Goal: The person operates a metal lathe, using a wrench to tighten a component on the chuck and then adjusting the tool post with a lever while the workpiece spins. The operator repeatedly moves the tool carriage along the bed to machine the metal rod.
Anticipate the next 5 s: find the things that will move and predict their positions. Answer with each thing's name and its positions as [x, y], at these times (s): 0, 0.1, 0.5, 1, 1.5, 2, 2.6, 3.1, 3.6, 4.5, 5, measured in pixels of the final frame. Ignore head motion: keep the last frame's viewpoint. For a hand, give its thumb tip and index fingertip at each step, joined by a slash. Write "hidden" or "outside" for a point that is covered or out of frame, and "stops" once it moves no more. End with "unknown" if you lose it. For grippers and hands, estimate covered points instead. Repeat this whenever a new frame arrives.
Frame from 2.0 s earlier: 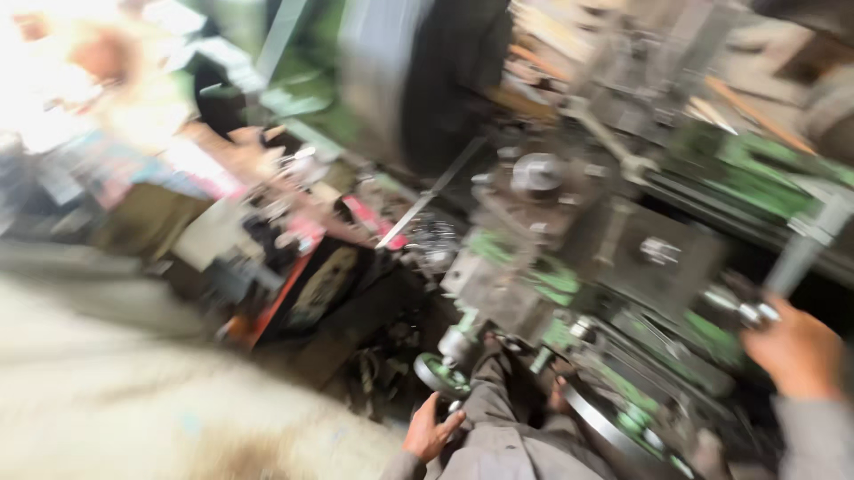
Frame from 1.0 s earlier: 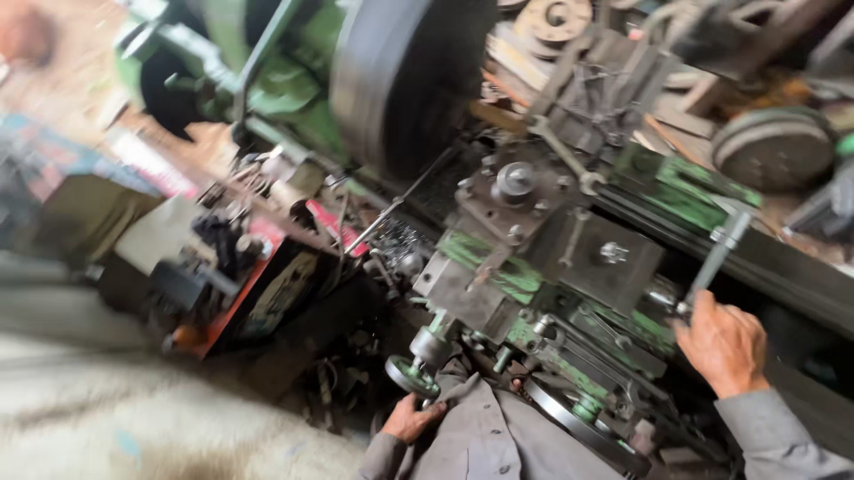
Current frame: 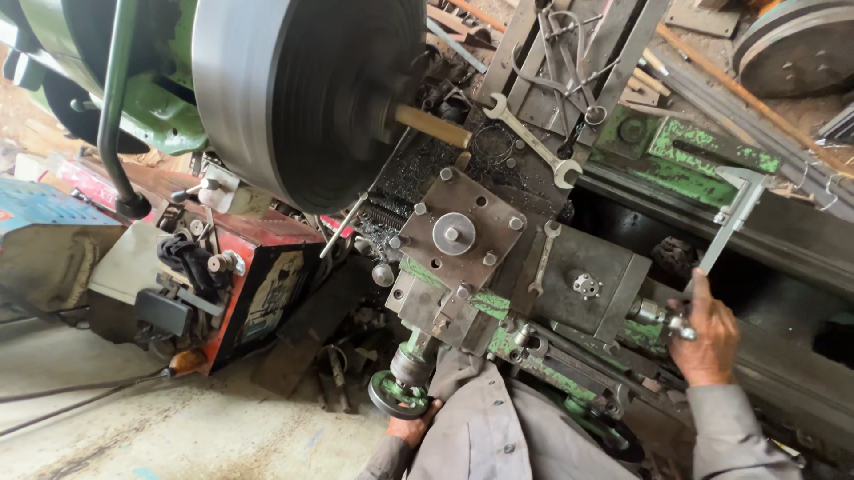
chrome compound-slide crank handle: [682, 324] [682, 323] [691, 316] [683, 319] [675, 318] [674, 320] [670, 318] [666, 307] [670, 303] [676, 297] [678, 295]
left hand: [442, 401]/[432, 402] [442, 400]/[432, 403] [441, 399]/[432, 400] [439, 384]/[425, 388] [425, 375]/[404, 368] [422, 374]/[399, 363] [394, 402]/[383, 397] [545, 414]/[557, 372] [646, 356]/[686, 327] [672, 324]/[692, 288] [669, 325]/[691, 281]
right hand: [674, 303]/[701, 271] [682, 297]/[691, 267] [710, 324]/[702, 283] [678, 322]/[666, 299] [675, 341]/[701, 319] [688, 344]/[682, 292] [688, 338]/[674, 292] [683, 320]/[666, 286] [671, 309]/[651, 283] [676, 321]/[662, 322] [673, 306]/[649, 296]

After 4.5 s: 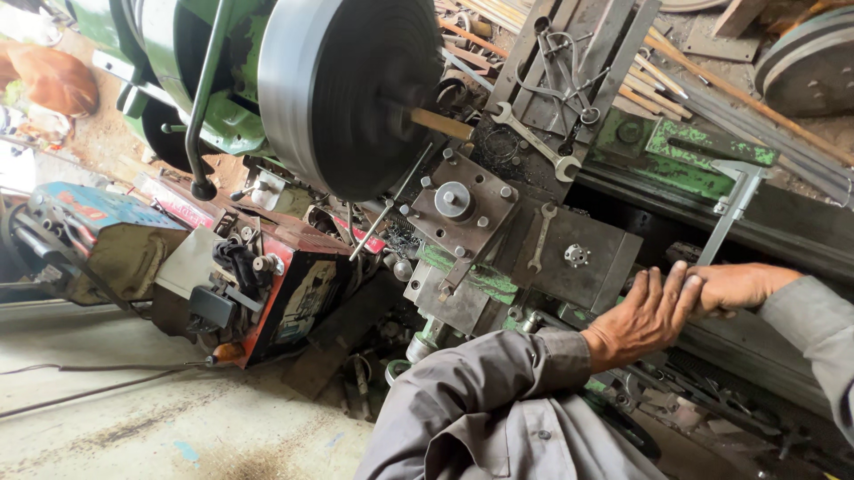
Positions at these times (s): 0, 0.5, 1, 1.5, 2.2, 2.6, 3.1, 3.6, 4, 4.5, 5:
chrome compound-slide crank handle: [683, 288] [686, 286] [695, 304] [694, 304] [688, 313] [688, 311] [691, 313] [696, 316] [694, 322] [698, 316] [704, 315]
left hand: [677, 310]/[692, 272] [674, 311]/[690, 265] [677, 306]/[682, 267] [682, 323]/[681, 297] [664, 339]/[701, 290] [665, 329]/[698, 293] [675, 312]/[695, 274] [681, 305]/[687, 265] [682, 315]/[684, 268] [686, 328]/[685, 263] [675, 326]/[704, 275]
right hand: [689, 317]/[676, 318] [685, 302]/[662, 294] [676, 323]/[701, 273] [661, 308]/[689, 272] [675, 305]/[688, 292] [687, 301]/[687, 303] [696, 299]/[681, 300] [701, 305]/[691, 300] [690, 346]/[698, 284] [681, 335]/[688, 273] [714, 318]/[704, 295]

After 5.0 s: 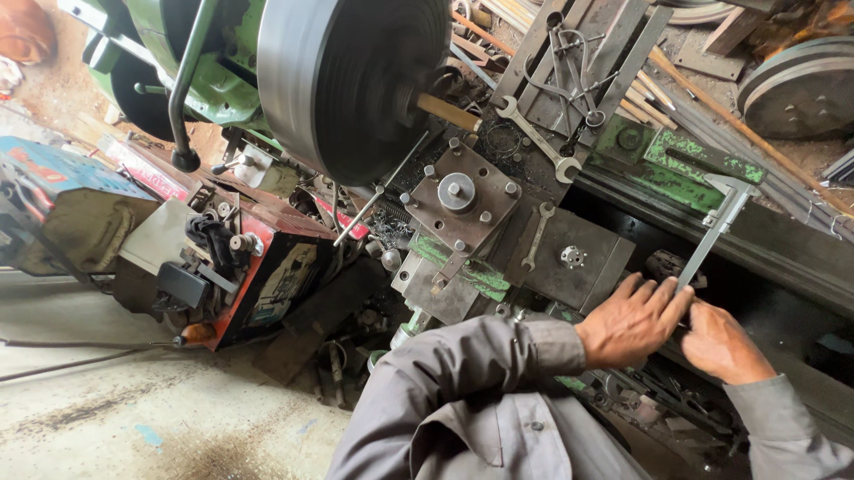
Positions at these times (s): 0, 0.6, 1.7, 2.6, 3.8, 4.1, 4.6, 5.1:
chrome compound-slide crank handle: [679, 323] [680, 309] [684, 292] [674, 321] [679, 331] [677, 324] [686, 317] [686, 304]
left hand: [654, 331]/[685, 285] [657, 331]/[686, 296] [664, 312]/[672, 271] [661, 333]/[679, 287] [661, 328]/[670, 272] [657, 334]/[666, 269] [662, 324]/[691, 279] [664, 324]/[691, 289]
right hand: [686, 325]/[678, 303] [681, 323]/[668, 313] [677, 292]/[663, 272] [651, 315]/[673, 293] [666, 339]/[682, 313] [663, 341]/[683, 293] [690, 320]/[687, 307] [689, 317]/[676, 313]

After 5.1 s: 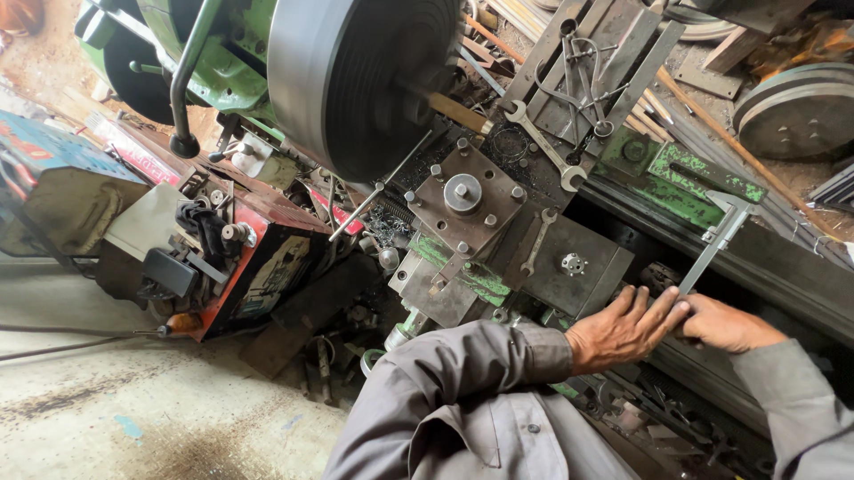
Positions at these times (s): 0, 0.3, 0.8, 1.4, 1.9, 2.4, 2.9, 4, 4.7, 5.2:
small green cross-slide handwheel: [372, 363] [372, 363] [372, 363] [372, 363] [372, 363] [372, 363] [372, 363] [390, 370] stops
chrome compound-slide crank handle: [675, 317] [672, 312] [665, 320] [659, 335] [662, 348] [674, 331] [676, 308] [655, 312] [655, 314] [663, 313]
left hand: [654, 336]/[682, 303] [652, 328]/[676, 291] [649, 336]/[647, 319] [648, 336]/[686, 307] [645, 333]/[666, 292] [648, 334]/[671, 274] [647, 333]/[672, 295] [401, 375]/[386, 351] [390, 389]/[376, 354] [399, 392]/[381, 367]
right hand: [676, 329]/[664, 325] [671, 324]/[660, 323] [650, 321]/[661, 296] [639, 333]/[650, 335] [650, 353]/[660, 342] [681, 344]/[676, 320] [684, 305]/[677, 296] [669, 317]/[668, 314] [645, 322]/[641, 330] [663, 318]/[666, 322]

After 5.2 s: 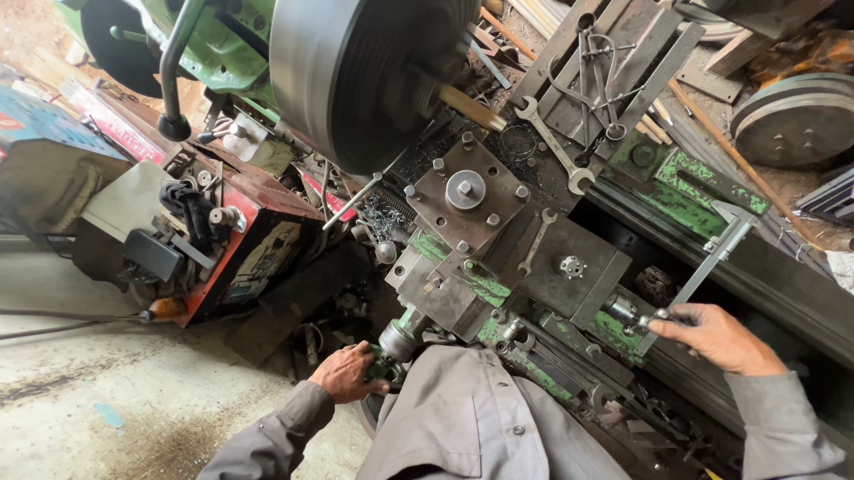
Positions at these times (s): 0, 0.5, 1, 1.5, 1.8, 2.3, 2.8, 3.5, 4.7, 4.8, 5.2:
small green cross-slide handwheel: [380, 368] [377, 368] [365, 360] stops
chrome compound-slide crank handle: [655, 320] [654, 322] [647, 335] [645, 344] [640, 345] [656, 336] [663, 325] [661, 324] [667, 337] [666, 338] [657, 344]
left hand: [389, 389]/[371, 362] [394, 393]/[371, 368] [471, 373]/[456, 350] [643, 343]/[662, 307] [631, 344]/[651, 306] [655, 321]/[660, 302] [655, 339]/[652, 316] [640, 340]/[671, 288] [651, 330]/[645, 319] [647, 333]/[646, 319] [643, 359]/[654, 317]
right hand: [656, 326]/[657, 329] [647, 331]/[656, 333] [630, 342]/[654, 345] [627, 338]/[645, 343] [622, 339]/[640, 337] [657, 320]/[636, 309] [646, 323]/[634, 318] [680, 324]/[670, 299] [660, 345]/[639, 328] [658, 352]/[636, 329] [639, 356]/[639, 323]

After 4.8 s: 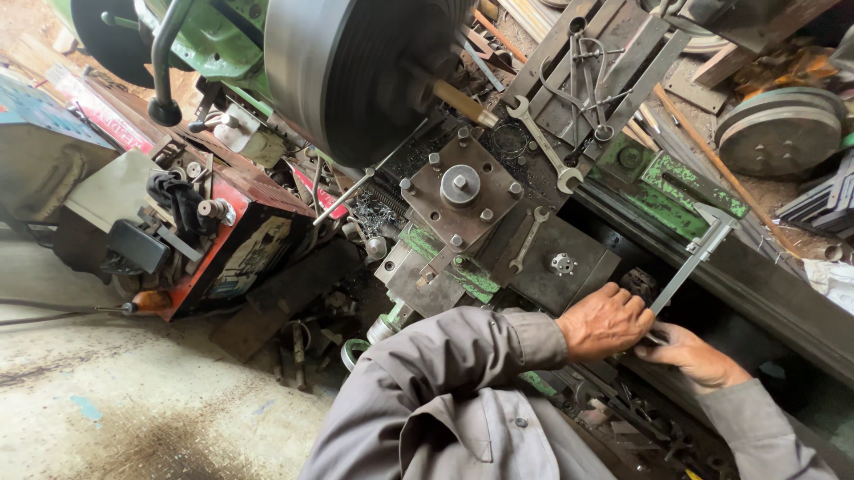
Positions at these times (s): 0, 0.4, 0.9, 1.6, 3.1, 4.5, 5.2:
chrome compound-slide crank handle: [651, 337] [642, 343] [633, 343] [649, 337] [641, 335] [637, 347] [628, 349]
left hand: [633, 331]/[632, 317] [628, 357]/[639, 316] [632, 328]/[636, 310] [638, 327]/[644, 307] [632, 321]/[633, 305] [623, 348]/[629, 320] [608, 356]/[631, 315]
right hand: [643, 351]/[623, 329] [625, 355]/[625, 323] [622, 351]/[636, 322] [641, 316]/[620, 309] [656, 335]/[657, 305] [628, 362]/[620, 319] [611, 358]/[629, 319]

